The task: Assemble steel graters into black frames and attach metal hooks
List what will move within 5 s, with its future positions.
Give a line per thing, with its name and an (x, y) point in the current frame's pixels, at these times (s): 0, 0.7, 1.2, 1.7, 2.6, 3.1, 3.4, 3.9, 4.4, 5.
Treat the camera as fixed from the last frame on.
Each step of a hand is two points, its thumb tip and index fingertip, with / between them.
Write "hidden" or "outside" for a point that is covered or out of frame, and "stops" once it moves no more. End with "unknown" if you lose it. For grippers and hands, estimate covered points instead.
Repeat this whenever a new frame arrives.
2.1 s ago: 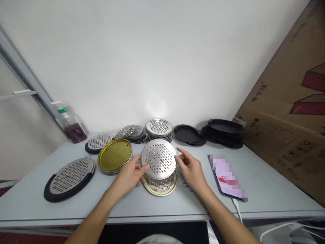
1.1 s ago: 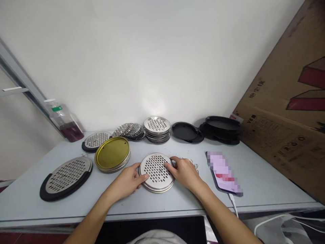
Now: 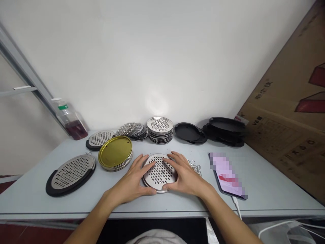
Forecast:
perforated steel grater disc: (159, 172) (159, 171) (161, 171) (161, 171) (161, 171) (161, 171) (161, 171) (181, 167) (177, 168) (165, 170)
black plastic frame: (189, 132) (189, 132) (189, 132) (182, 142) (163, 166) (153, 169) (151, 170) (151, 170) (148, 172) (145, 172)
right hand: (164, 191)/(163, 159) (165, 194)/(164, 159) (183, 139)/(178, 138) unknown

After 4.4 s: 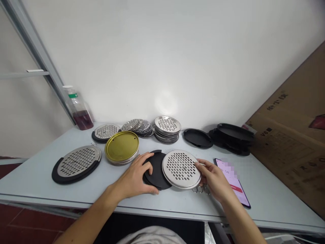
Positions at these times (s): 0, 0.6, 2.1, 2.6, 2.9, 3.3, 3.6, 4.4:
perforated steel grater disc: (181, 169) (169, 170) (164, 171) (163, 170) (164, 170) (163, 158) (159, 149) hidden
black plastic frame: (156, 170) (153, 170) (154, 174) (154, 174) (156, 174) (162, 164) (161, 158) (163, 170)
left hand: (157, 194)/(152, 175) (158, 193)/(160, 164) (158, 193)/(159, 157) (158, 193)/(161, 162) (159, 196)/(163, 165) (158, 174)/(158, 156) (147, 161)/(148, 148) (158, 181)/(150, 152)
right hand: (194, 162)/(192, 160) (179, 189)/(178, 163) (171, 188)/(173, 159) (167, 188)/(170, 163) (168, 193)/(170, 160) (172, 178)/(181, 152) (169, 181)/(174, 156) (166, 191)/(171, 160)

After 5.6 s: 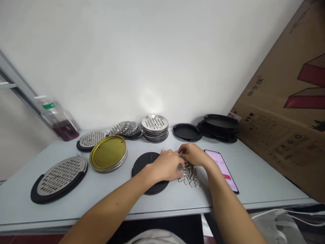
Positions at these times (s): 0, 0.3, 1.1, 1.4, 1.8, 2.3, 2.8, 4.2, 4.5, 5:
small metal hook: hidden hidden (175, 149) (158, 158) (154, 155) (155, 155) (153, 155) (153, 151) stops
left hand: (183, 176)/(182, 169) (183, 174)/(181, 171) (172, 160)/(177, 162) (157, 162)/(158, 161) (151, 156)/(154, 155) (155, 156)/(156, 153) (150, 156)/(154, 155) (154, 152)/(154, 156) (154, 150)/(154, 154) (151, 150)/(154, 150)
right hand: (184, 155)/(179, 154) (183, 158)/(178, 157) (178, 148)/(176, 148) (161, 157)/(161, 158) (160, 156)/(159, 158) (155, 155)/(157, 156) (162, 166)/(157, 166) (158, 155)/(152, 153) stops

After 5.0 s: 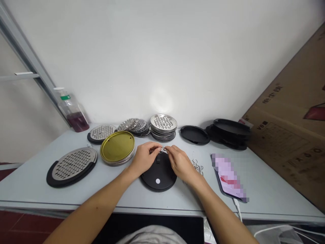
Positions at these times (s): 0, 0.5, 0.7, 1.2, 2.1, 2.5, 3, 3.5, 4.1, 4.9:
left hand: (161, 148)/(163, 148) (164, 152)/(168, 152) (162, 151)/(167, 151) (158, 145)/(159, 144) (157, 148)/(161, 146) (157, 155)/(163, 152) (160, 151)/(164, 150) (159, 151)/(163, 149) (158, 153)/(161, 153) (156, 154)/(161, 154)
right hand: (168, 152)/(162, 151) (169, 154)/(162, 154) (169, 154)/(160, 153) (165, 152)/(162, 158) (168, 149)/(164, 149) (164, 159)/(162, 154) (164, 154)/(163, 150) (165, 152)/(163, 150) (167, 156)/(160, 154) (167, 157)/(160, 156)

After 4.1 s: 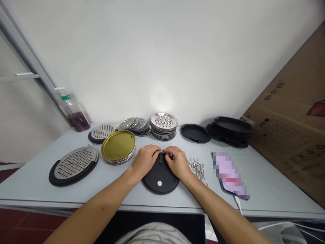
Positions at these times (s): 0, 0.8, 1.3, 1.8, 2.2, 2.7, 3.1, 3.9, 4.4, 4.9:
black plastic frame: (160, 174) (160, 174) (160, 175) (161, 175) (161, 175) (162, 175) (166, 178) (162, 175) stops
small metal hook: (162, 151) (161, 151) (163, 153) (164, 153) (163, 153) (165, 151) (169, 146) hidden hidden hidden
left hand: (158, 151)/(162, 151) (156, 153)/(162, 152) (161, 158)/(163, 154) (162, 159)/(165, 154) (163, 159)/(165, 154) (163, 158)/(165, 150) (170, 150)/(171, 155) (159, 135)/(161, 138) (157, 148)/(158, 141) (153, 144)/(158, 143)
right hand: (167, 154)/(161, 153) (167, 155)/(160, 154) (167, 155)/(161, 155) (168, 156)/(163, 156) (168, 156)/(163, 156) (169, 152)/(165, 147) (171, 147)/(171, 145) (168, 147)/(163, 145) (169, 145)/(166, 141) (174, 142)/(167, 142)

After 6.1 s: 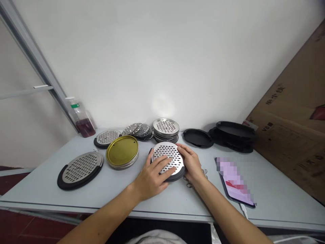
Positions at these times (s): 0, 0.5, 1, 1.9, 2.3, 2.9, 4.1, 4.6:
perforated steel grater disc: (168, 159) (158, 152) (84, 141) (81, 162) stops
black plastic frame: (171, 174) (161, 165) (80, 148) (82, 174) stops
gold metal tray: (122, 151) (122, 151) (122, 151) (122, 151) (122, 151) (122, 150) (163, 174) (164, 175)
left hand: (168, 179)/(178, 169) (151, 173)/(163, 160) (75, 155)/(80, 142) (78, 184)/(82, 169) (79, 180)/(82, 169) (114, 143)/(116, 141) (156, 155)/(157, 157) (153, 156)/(152, 158)
right hand: (178, 147)/(176, 144) (183, 142)/(175, 143) (177, 146)/(171, 149) (175, 147)/(169, 151) (175, 148)/(169, 151) (179, 149)/(177, 151) (181, 149)/(179, 151) (179, 152)/(176, 153)

